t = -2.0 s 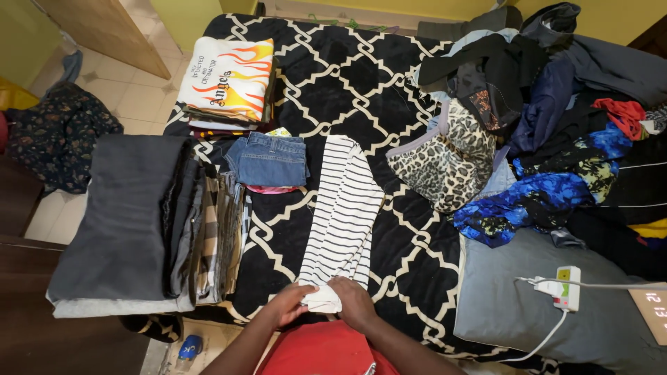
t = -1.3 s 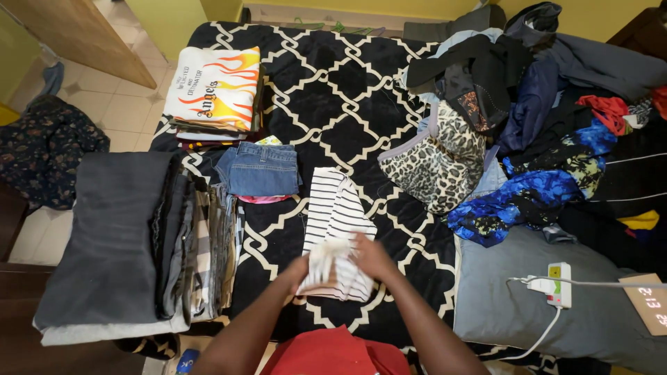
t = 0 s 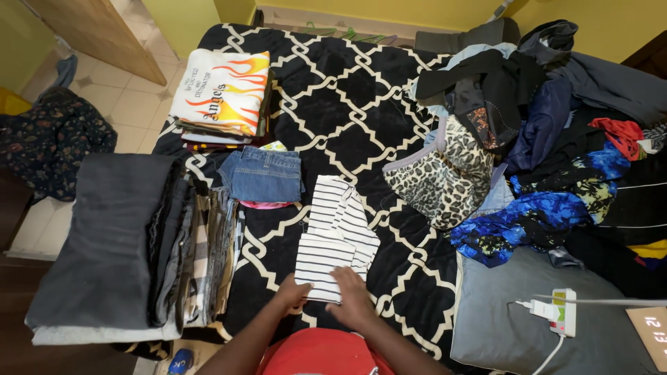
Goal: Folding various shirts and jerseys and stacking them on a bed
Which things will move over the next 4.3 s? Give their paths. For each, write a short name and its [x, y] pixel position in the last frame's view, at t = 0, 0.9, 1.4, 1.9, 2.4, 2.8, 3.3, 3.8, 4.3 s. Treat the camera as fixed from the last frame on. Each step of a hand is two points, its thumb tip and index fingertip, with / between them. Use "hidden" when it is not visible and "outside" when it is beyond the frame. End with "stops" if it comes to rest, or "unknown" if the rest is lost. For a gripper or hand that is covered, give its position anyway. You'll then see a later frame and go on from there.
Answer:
white shirt with black stripes: [337, 240] [345, 250] [340, 252] [336, 259] [305, 185] [274, 67] [223, 50] [228, 73] [225, 68]
left hand: [312, 282]/[306, 280] [313, 233]/[323, 245] [316, 267]/[314, 266] [320, 254]/[327, 258] [280, 189]/[286, 187] [255, 71]/[261, 65] [197, 45]/[206, 45] [202, 57]/[189, 44] [222, 88]/[230, 68]
right hand: [331, 304]/[332, 273] [354, 237]/[358, 212] [361, 266]/[375, 259] [353, 269]/[352, 265] [361, 271]/[354, 269] [365, 285]/[361, 285] [386, 307]/[383, 303] [385, 306]/[380, 305] [383, 308]/[380, 308]

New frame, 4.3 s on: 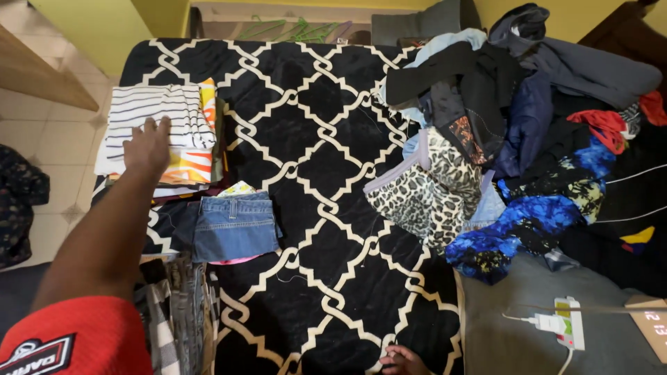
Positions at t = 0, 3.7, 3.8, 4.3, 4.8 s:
black jersey with white number and piping: [634, 193] outside outside outside [629, 335]
right hand: [390, 353]/[386, 349] [649, 230]/[648, 237] [664, 225]/outside outside outside

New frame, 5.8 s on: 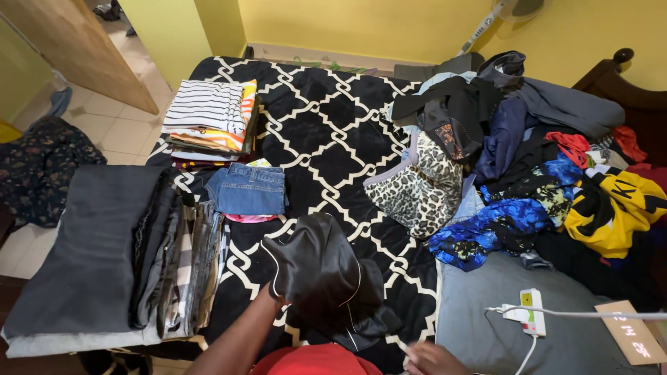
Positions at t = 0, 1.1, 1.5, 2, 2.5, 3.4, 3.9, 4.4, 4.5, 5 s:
black jersey with white number and piping: [325, 273] [316, 298] [336, 275] [348, 274] [333, 268] [334, 284] [335, 268] [339, 268] [340, 272] [329, 268]
left hand: [321, 262]/[337, 258] [298, 270]/[312, 263] [280, 264]/[294, 258] [302, 275]/[308, 262] [254, 225]/[261, 222] [256, 255]/[272, 253] [323, 257]/[318, 259] [327, 277]/[342, 268] [324, 270]/[322, 248] [324, 232]/[328, 224]
right hand: [401, 342]/[395, 349] [345, 289]/[337, 265] [378, 243]/[383, 239] [403, 243]/[406, 241] [401, 260]/[398, 258] [396, 277]/[389, 268] [347, 250]/[348, 240] [342, 270]/[334, 241] [350, 271]/[338, 243] [359, 253]/[356, 228]

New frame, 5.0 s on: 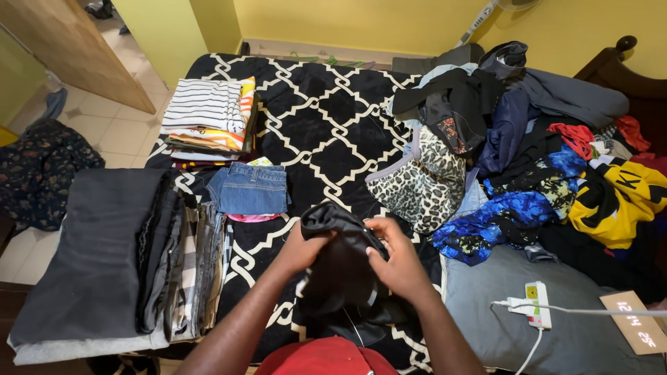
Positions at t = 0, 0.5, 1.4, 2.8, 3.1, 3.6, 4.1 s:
black jersey with white number and piping: [341, 266] [337, 256] [325, 223] [331, 213] [333, 230] stops
left hand: [334, 230]/[337, 222] [331, 215]/[330, 206] [292, 182]/[289, 173] [307, 138]/[279, 114] [313, 285]/[295, 280] [316, 297]/[308, 289] [302, 300]/[305, 295]
right hand: [370, 250]/[367, 225] [363, 245]/[374, 224] [367, 251]/[377, 242] [393, 176]/[417, 158] [351, 294]/[358, 286] [358, 289]/[357, 289] [352, 289]/[349, 285]

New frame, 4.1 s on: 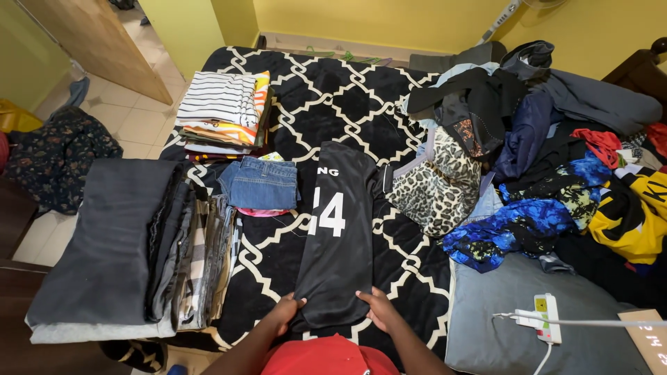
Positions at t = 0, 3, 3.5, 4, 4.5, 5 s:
black jersey with white number and piping: [339, 235] [339, 222] [339, 213] [338, 228] [339, 234] [339, 242]
right hand: [356, 292]/[353, 288] [385, 181]/[391, 187] [349, 181]/[353, 165] [366, 248]/[374, 239] [360, 293]/[358, 289] [364, 309]/[366, 302]

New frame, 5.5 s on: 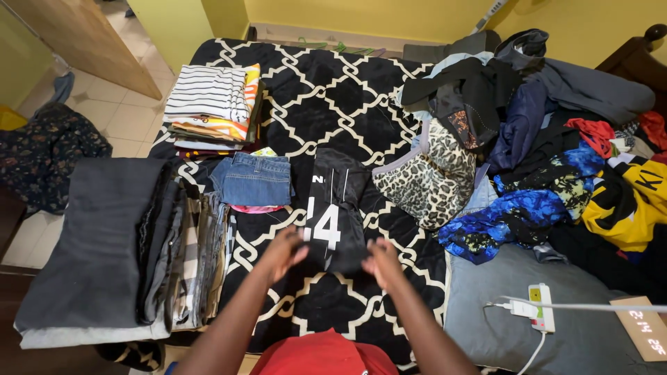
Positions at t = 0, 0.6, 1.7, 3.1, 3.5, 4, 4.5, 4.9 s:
black jersey with white number and piping: [335, 217] [338, 207] [338, 216] [335, 262] [338, 253] [337, 247] [337, 251] [334, 263]
left hand: [301, 232]/[294, 227] [308, 252]/[303, 246] [313, 267]/[303, 275] [302, 255]/[307, 268] [316, 255]/[312, 250] [306, 249]/[301, 257] [313, 261]/[299, 256] [320, 270]/[325, 268]
right hand: [370, 243]/[379, 240] [365, 253]/[371, 257] [362, 273]/[369, 272] [343, 259]/[339, 258] [343, 255]/[348, 242] [338, 276]/[348, 257] [342, 278]/[350, 259] [347, 286]/[349, 270]

